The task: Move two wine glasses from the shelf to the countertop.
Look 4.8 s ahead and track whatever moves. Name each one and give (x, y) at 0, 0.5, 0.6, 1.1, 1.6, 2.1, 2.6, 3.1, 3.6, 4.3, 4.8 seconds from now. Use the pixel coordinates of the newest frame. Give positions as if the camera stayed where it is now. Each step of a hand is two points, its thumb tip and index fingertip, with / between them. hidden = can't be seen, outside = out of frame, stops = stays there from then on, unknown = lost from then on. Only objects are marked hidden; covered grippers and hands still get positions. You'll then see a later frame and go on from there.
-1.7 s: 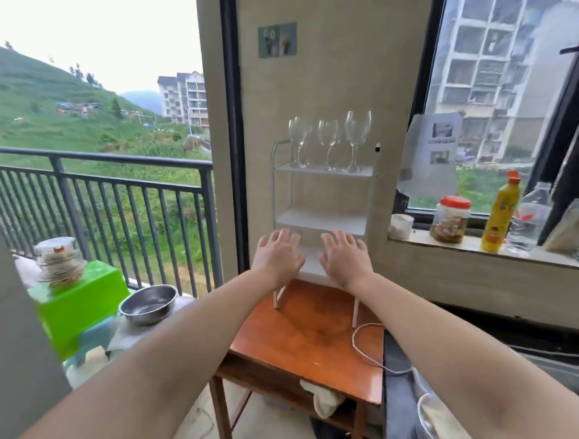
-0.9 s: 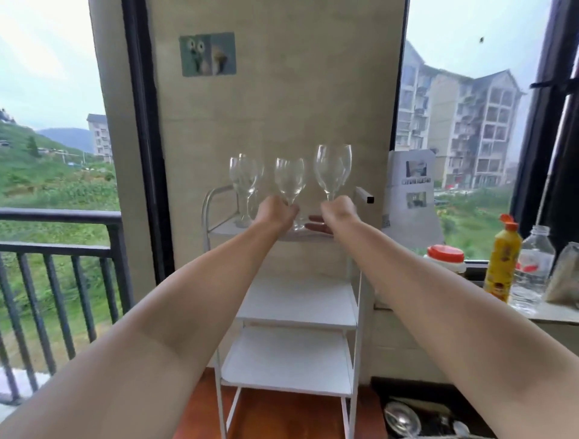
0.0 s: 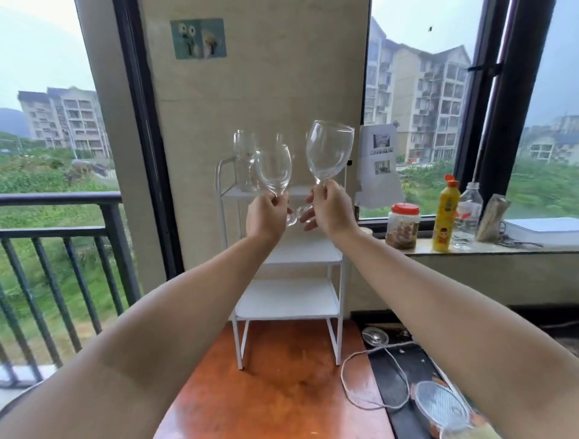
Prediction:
small wine glass: (276, 180) (319, 389) outside hidden hidden hidden hidden hidden hidden hidden hidden
large wine glass: (326, 162) (414, 384) outside hidden hidden hidden hidden hidden hidden hidden hidden
left hand: (282, 193)/(287, 208) (329, 403)/(338, 437) outside unknown
right hand: (319, 186)/(312, 196) (396, 407)/(383, 415) outside unknown

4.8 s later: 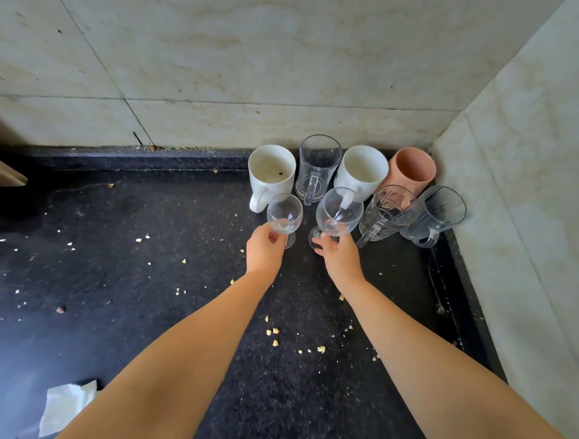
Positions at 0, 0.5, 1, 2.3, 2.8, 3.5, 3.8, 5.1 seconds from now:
left hand: (282, 229)/(283, 234) (257, 272)/(248, 258) outside unknown
right hand: (322, 234)/(324, 224) (297, 279)/(302, 256) (164, 435)/(147, 400) unknown

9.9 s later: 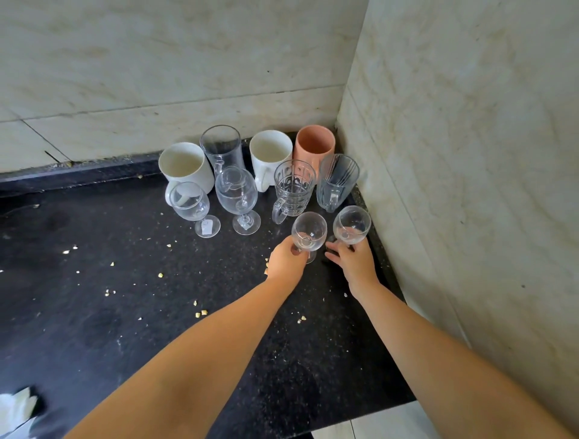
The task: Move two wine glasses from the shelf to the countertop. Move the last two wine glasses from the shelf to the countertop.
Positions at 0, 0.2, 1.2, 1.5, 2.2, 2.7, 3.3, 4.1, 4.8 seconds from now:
left hand: (304, 245)/(304, 241) (288, 256)/(281, 238) outside unknown
right hand: (335, 244)/(341, 228) (338, 253)/(349, 235) outside outside unknown

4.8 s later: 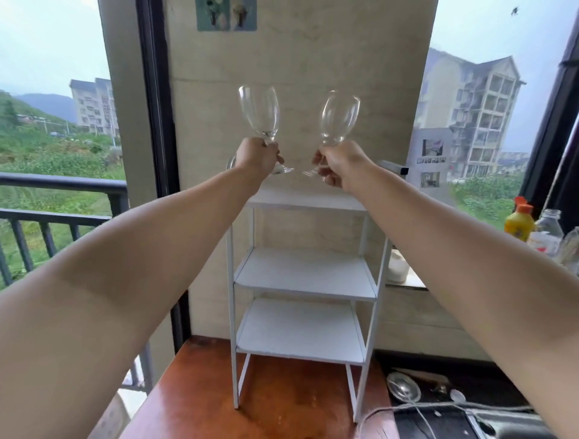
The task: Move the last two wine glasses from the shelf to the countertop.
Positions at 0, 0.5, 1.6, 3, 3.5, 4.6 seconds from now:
tall wine glass: (263, 122) (239, 228) hidden hidden hidden hidden
small wine glass: (337, 127) (354, 249) hidden hidden hidden hidden
left hand: (270, 148)/(281, 157) (250, 264)/(261, 285) unknown
right hand: (324, 152)/(316, 155) (331, 278)/(318, 289) unknown

